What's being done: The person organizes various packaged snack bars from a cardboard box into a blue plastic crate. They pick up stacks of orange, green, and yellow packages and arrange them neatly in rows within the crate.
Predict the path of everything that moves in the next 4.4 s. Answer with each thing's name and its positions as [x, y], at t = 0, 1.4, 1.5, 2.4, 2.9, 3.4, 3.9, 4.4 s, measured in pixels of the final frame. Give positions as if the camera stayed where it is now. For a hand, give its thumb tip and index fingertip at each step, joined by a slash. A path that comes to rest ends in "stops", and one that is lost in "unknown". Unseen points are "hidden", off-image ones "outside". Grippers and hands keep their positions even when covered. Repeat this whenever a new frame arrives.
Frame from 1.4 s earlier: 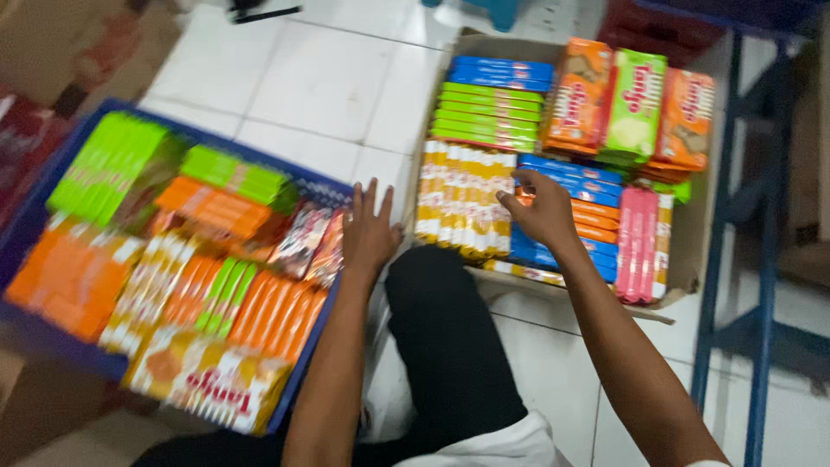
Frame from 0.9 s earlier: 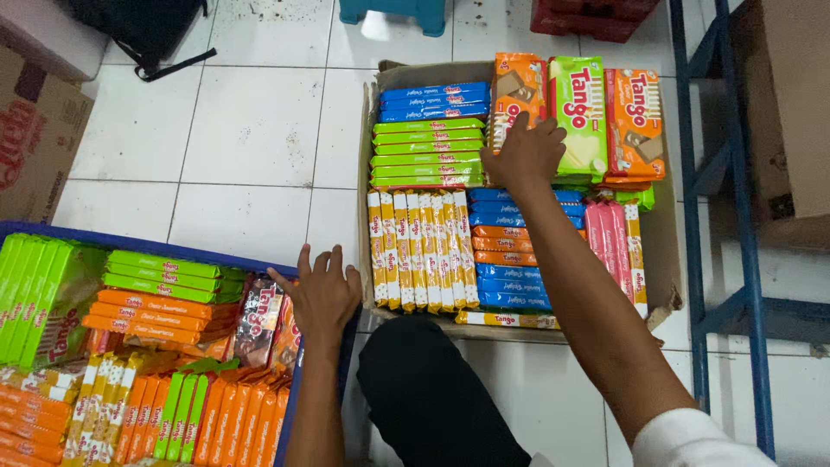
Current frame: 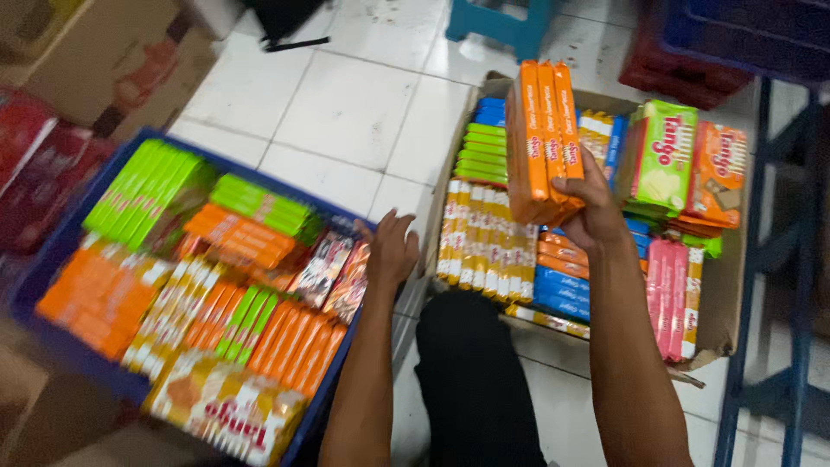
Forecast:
stack of orange Tango wafer packs: [545, 140] [245, 334] [237, 344] [285, 268] [236, 354] [251, 351] stops
left hand: [414, 236]/[417, 218] [250, 344]/[188, 331] [240, 356]/[195, 316] [352, 280]/[339, 269] [304, 339]/[294, 333] [418, 311]/[419, 304] [512, 295]/[507, 278] [535, 285]/[530, 269]
right hand: [554, 179]/[558, 138] [272, 246]/[277, 222] [271, 246]/[276, 222] [357, 193]/[365, 162] [276, 268]/[274, 238] [486, 290]/[489, 276] [633, 176]/[675, 163] [602, 187]/[658, 152]

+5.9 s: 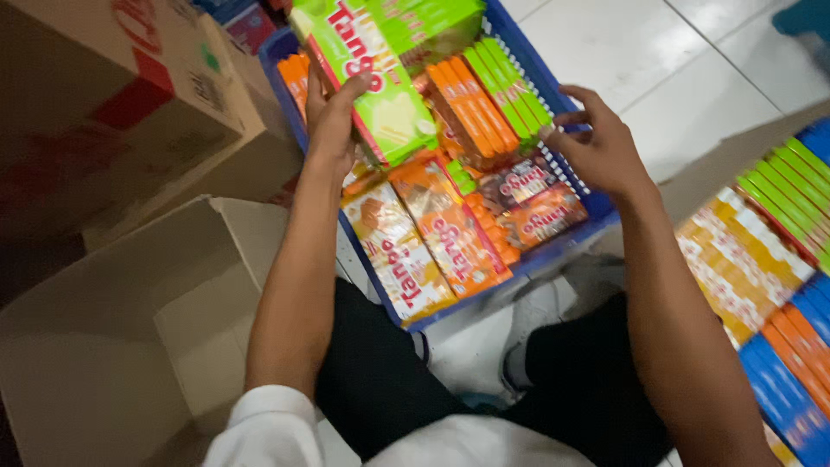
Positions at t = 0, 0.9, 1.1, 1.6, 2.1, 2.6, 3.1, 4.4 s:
stack of green Tango wafer packs: [366, 78] [337, 130] [337, 129] [335, 137] [332, 135] [375, 118] [386, 146] [365, 149]
left hand: [366, 76]/[334, 48] [336, 123]/[307, 87] [381, 137]/[366, 113] [377, 153]/[360, 134] [381, 155]/[347, 116] [380, 158]/[360, 93] [361, 181]/[380, 115] [519, 215]/[531, 180]
right hand: [543, 133]/[558, 92] [500, 126]/[506, 96] [500, 130]/[502, 100] [512, 142]/[516, 112] [512, 145]/[515, 115] [515, 147]/[516, 115] [521, 145]/[523, 115] [609, 186]/[617, 149]

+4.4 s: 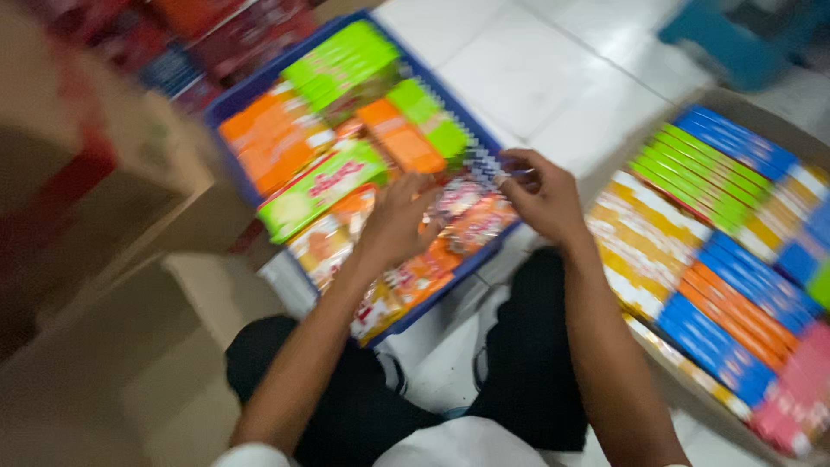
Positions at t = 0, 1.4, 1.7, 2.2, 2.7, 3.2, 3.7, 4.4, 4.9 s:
stack of orange Tango wafer packs: hidden outside [751, 237] [344, 148] [298, 146] [293, 193] [295, 186] [280, 189] [280, 189]
left hand: [439, 224]/[442, 192] [696, 305]/[691, 289] [701, 254]/[663, 207] [336, 184]/[281, 123] [282, 152]/[277, 113] [284, 186]/[277, 186] [316, 187]/[291, 154] [506, 245]/[498, 207] [599, 339]/[613, 311]
right hand: [503, 184]/[502, 153] outside [703, 303]/[809, 224] [423, 213]/[468, 107] [472, 177]/[480, 127] [462, 188]/[462, 149] [461, 180]/[461, 139] [541, 222]/[550, 189] [684, 370]/[710, 353]

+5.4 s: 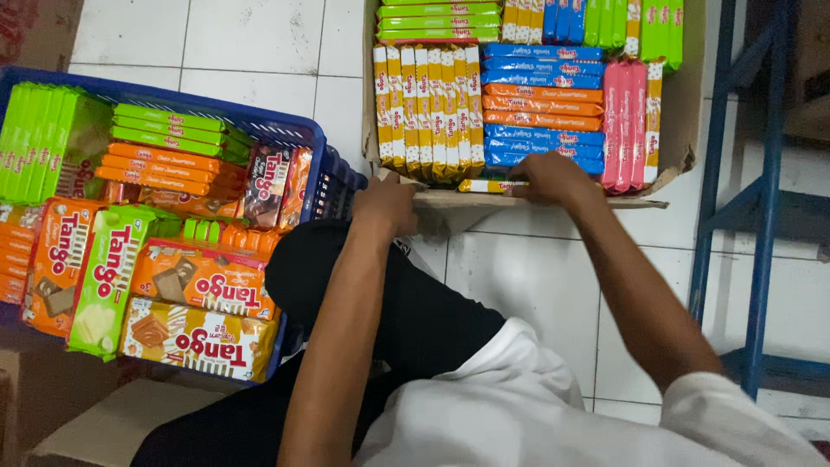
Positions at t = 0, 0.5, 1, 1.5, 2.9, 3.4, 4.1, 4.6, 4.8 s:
yellow and white wafer pack: [519, 188] [527, 190] [499, 180] [361, 62] [171, 195] stops
left hand: [404, 217]/[411, 200] [414, 214]/[412, 192] [421, 204]/[415, 183] [201, 254]/[183, 236] [157, 237]/[119, 226] [186, 239]/[152, 211] [298, 232]/[305, 218] [294, 229]/[297, 217] [294, 228]/[295, 215]
right hand: [509, 189]/[509, 181] [495, 202]/[503, 180] [511, 205]/[503, 175] [346, 77]/[339, 36] [157, 207]/[150, 201] [172, 136]/[147, 121] [466, 179]/[476, 144] [486, 171]/[484, 156] [481, 169]/[479, 164]

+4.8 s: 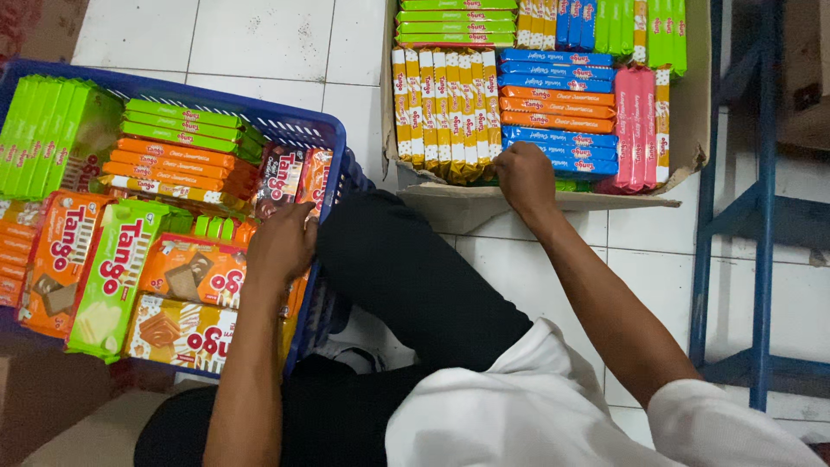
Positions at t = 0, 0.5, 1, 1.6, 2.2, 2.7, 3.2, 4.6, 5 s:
yellow and white wafer pack: [493, 110] [496, 111] [488, 31] [187, 188] [156, 193] [113, 186] [177, 191] [180, 192] [147, 189]
left hand: [313, 219]/[313, 207] [313, 221]/[312, 211] [297, 209]/[300, 200] [178, 181]/[149, 176] [172, 186]/[119, 193] [150, 186]/[104, 173] [149, 180]/[77, 174] [196, 211]/[170, 193] [230, 206]/[191, 160]
right hand: [497, 166]/[496, 161] [506, 139]/[510, 134] [543, 7]/outside [231, 212]/[186, 164] [173, 157]/[179, 158] [193, 143]/[198, 145] [200, 138]/[206, 140] [208, 139]/[213, 139] [205, 143]/[202, 140]

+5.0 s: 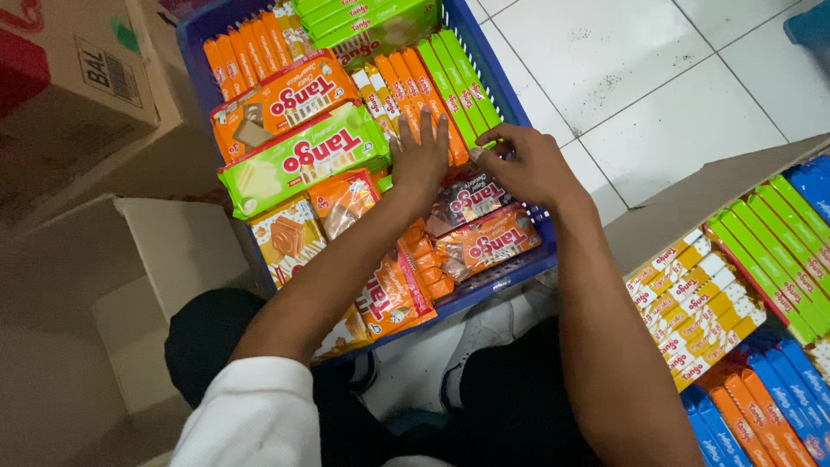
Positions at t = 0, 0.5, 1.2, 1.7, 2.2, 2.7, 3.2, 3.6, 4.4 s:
stack of yellow and white wafer packs: [703, 324] [703, 324] [703, 324] [703, 324] [703, 324] [703, 324] [703, 324] [703, 324] [678, 330]
left hand: [424, 179]/[441, 120] [462, 178]/[458, 113] [491, 147]/[482, 97] [490, 157]/[475, 95] [474, 146]/[475, 99] [430, 148]/[448, 103] [602, 287]/[609, 259] [608, 384]/[622, 360] [598, 391]/[611, 346]
right hand: [480, 154]/[477, 142] [493, 153]/[488, 141] [497, 147]/[495, 138] [509, 146]/[508, 138] [518, 152]/[518, 143] [533, 161]/[533, 149] [653, 224]/[663, 203] [669, 380]/[698, 365] [648, 390]/[667, 358]

